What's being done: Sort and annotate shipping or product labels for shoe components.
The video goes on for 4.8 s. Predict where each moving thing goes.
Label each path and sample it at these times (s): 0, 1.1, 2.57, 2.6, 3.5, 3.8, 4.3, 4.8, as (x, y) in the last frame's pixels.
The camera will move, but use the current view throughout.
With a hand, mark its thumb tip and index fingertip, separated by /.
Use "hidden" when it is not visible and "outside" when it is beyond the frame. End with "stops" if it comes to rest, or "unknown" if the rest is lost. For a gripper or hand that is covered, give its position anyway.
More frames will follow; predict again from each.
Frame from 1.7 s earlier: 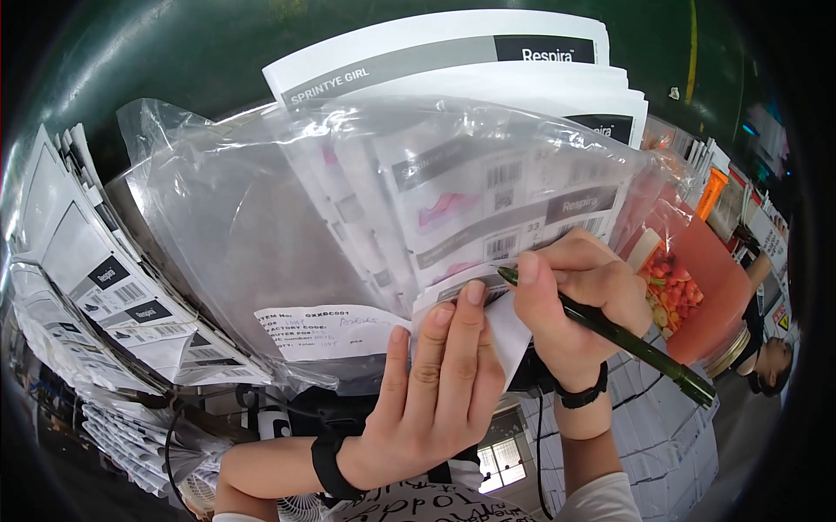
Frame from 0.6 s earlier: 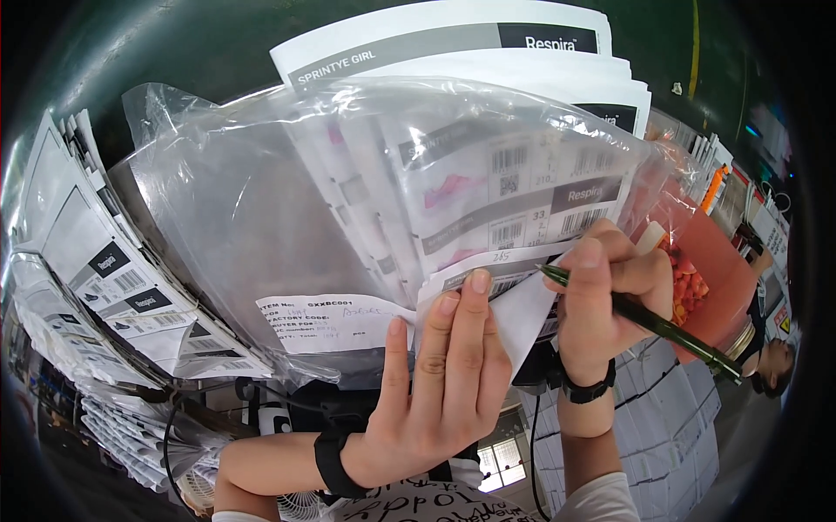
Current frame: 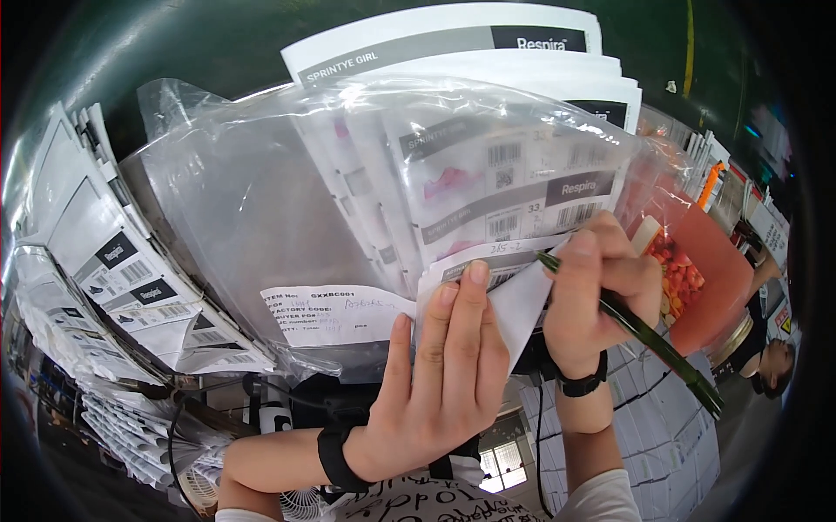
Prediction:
dark green pen: (632, 325) (737, 234) hidden hidden hidden hidden hidden hidden
thin bundle of label sheets: (507, 298) (258, 468) (87, 495) (86, 493) (132, 395) (127, 403) (122, 420) (155, 487)
fanned stack of label sheets: hidden outside (134, 413) (134, 408) (98, 376) (95, 386) (133, 419) (156, 484)
left hand: (469, 319)/(463, 310) (179, 432)/(171, 399) (142, 420)/(134, 421) (143, 413)/(134, 413) (157, 419)/(169, 394) (157, 414)/(162, 399) (164, 446)/(153, 431) (167, 491)/(147, 456)
right hand: (559, 242)/(585, 278) (755, 252)/(756, 243) unknown

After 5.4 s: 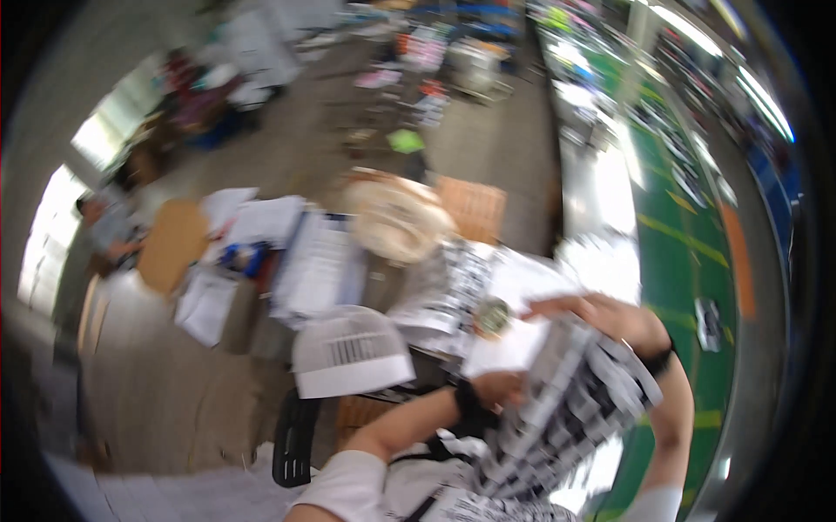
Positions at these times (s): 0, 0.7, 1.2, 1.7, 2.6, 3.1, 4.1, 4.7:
thin bundle of label sheets: (564, 407) (568, 410) (611, 386) (602, 378) (566, 377) (563, 368) (549, 474) (545, 486)
fanned stack of label sheets: (581, 418) (585, 417) (647, 400) (638, 389) (585, 382) (583, 352) (593, 469) (599, 475)
left hand: (531, 394)/(538, 398) (534, 412)/(542, 412) (569, 411)/(608, 387) (574, 414)/(601, 395) (551, 410)/(563, 364) (555, 390)/(545, 355) (628, 398)/(633, 394) (591, 445)/(608, 426)
right hand: (581, 291)/(540, 291) (593, 495)/(597, 489) unknown

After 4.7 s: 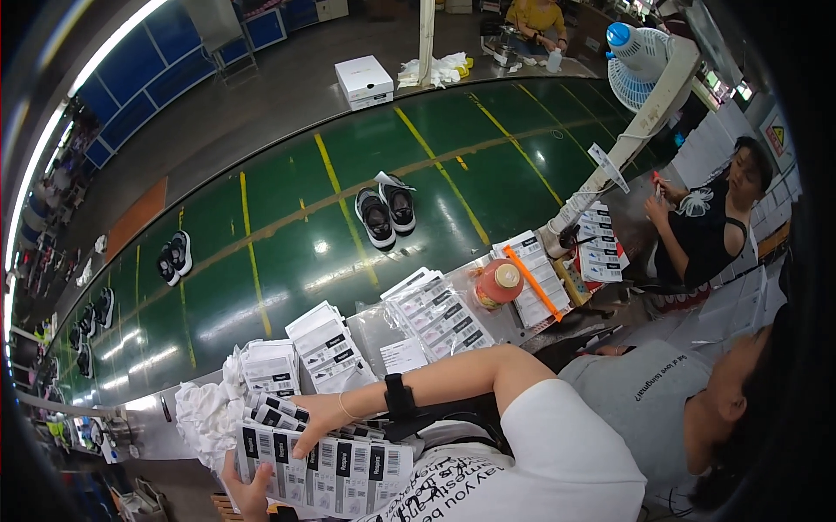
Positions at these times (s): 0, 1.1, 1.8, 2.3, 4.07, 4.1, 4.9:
thin bundle of label sheets: (324, 472) hidden (371, 439) (335, 489) (254, 476) stops
fanned stack of label sheets: (287, 418) hidden (321, 397) (304, 446) (262, 471) (264, 470) (259, 464)
left hand: (266, 468)/(250, 449) (338, 403)/(349, 404) (215, 422)/(202, 418) (239, 432)/(243, 368) (277, 481)/(270, 504) (279, 479)/(272, 503) (282, 486)/(277, 503)
right hand: (304, 456)/(281, 430) (317, 434)/(293, 411) (347, 451)/(309, 430) (367, 482)/(310, 447) (245, 469)/(243, 459) (249, 467)/(244, 455) (259, 437)/(272, 434)

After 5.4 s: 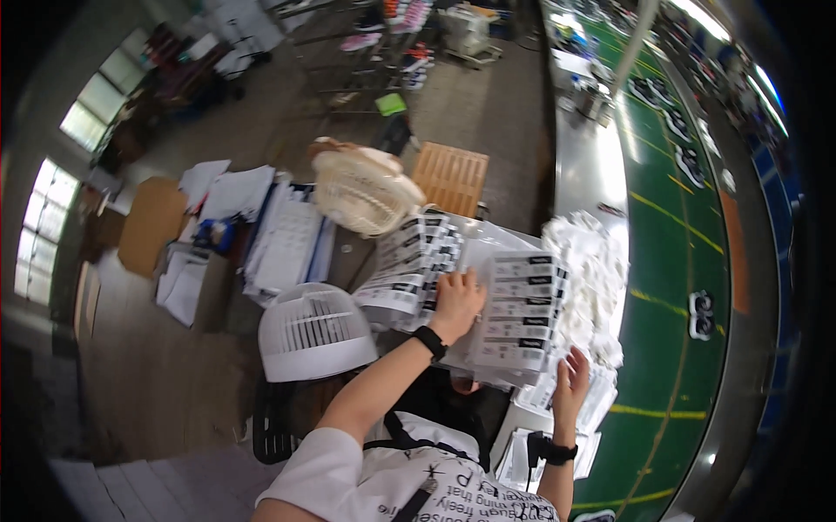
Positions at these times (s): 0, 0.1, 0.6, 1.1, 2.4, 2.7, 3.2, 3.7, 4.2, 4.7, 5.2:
orange cup of rubber bands: (460, 298) (469, 295) (216, 235) (224, 246) hidden hidden hidden hidden hidden hidden hidden
left hand: (467, 304)/(474, 288) (464, 309)/(470, 278) (225, 240)/(212, 226) (230, 259)/(214, 233) (499, 492)/(518, 480) (499, 503)/(531, 503) outside outside outside outside outside
right hand: (561, 364)/(573, 349) (567, 364)/(578, 349) (593, 394)/(603, 386) (602, 401)/(612, 402) (479, 518)/outside (476, 511)/(485, 517) outside outside outside outside outside

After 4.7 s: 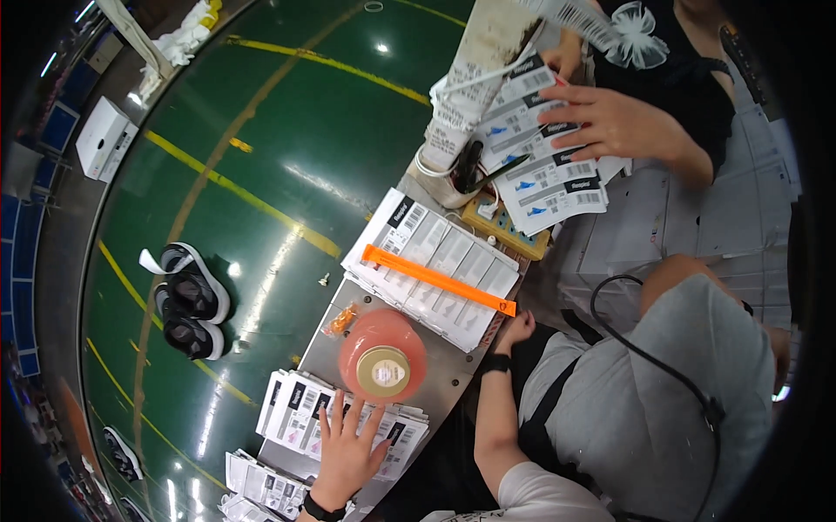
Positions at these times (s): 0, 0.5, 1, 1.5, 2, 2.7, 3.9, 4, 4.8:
long orange wrapper: (439, 279) (438, 266) (498, 397) outside outside (498, 361) (590, 345) (594, 345) (567, 376)
white straw: hidden hidden hidden hidden hidden hidden (600, 307) (603, 308) (583, 335)
left hand: (385, 444)/(380, 410) (393, 465)/(394, 432) (516, 470)/(497, 436) outside outside (500, 404)/(498, 397) (581, 362)/(586, 383) (584, 363)/(588, 386) (558, 373)/(559, 402)
right hand: (527, 306)/(528, 304) (469, 312)/(473, 302) (472, 490)/(491, 472) outside (617, 402)/(614, 411) (445, 297)/(443, 290) (589, 311)/(576, 328) (589, 315)/(577, 332) (609, 313)/(574, 317)

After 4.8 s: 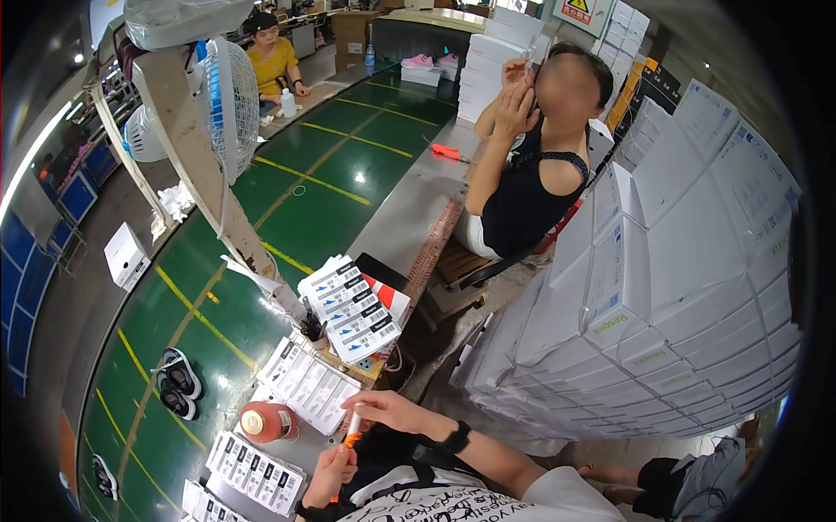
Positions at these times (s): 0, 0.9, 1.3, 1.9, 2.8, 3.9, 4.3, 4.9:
long orange wrapper: (349, 446) (328, 466) (403, 426) (399, 449) (399, 446) (395, 424) (410, 430) (393, 415)
white straw: (354, 423) (330, 446) (424, 415) (423, 438) (430, 435) (432, 393) (440, 396) (458, 406)
left hand: (342, 444)/(352, 464) (328, 472)/(339, 486) (400, 434)/(398, 442) (383, 464)/(385, 467) (373, 456)/(375, 460) (368, 440)/(372, 448) (392, 439)/(401, 446) (380, 428)/(383, 436)
right hand: (356, 409)/(341, 411) (321, 442)/(320, 438) (425, 412)/(425, 416) (420, 433)/(427, 438) (433, 430)/(439, 435) (429, 389)/(425, 395) (436, 392)/(432, 400) (475, 390)/(473, 394)

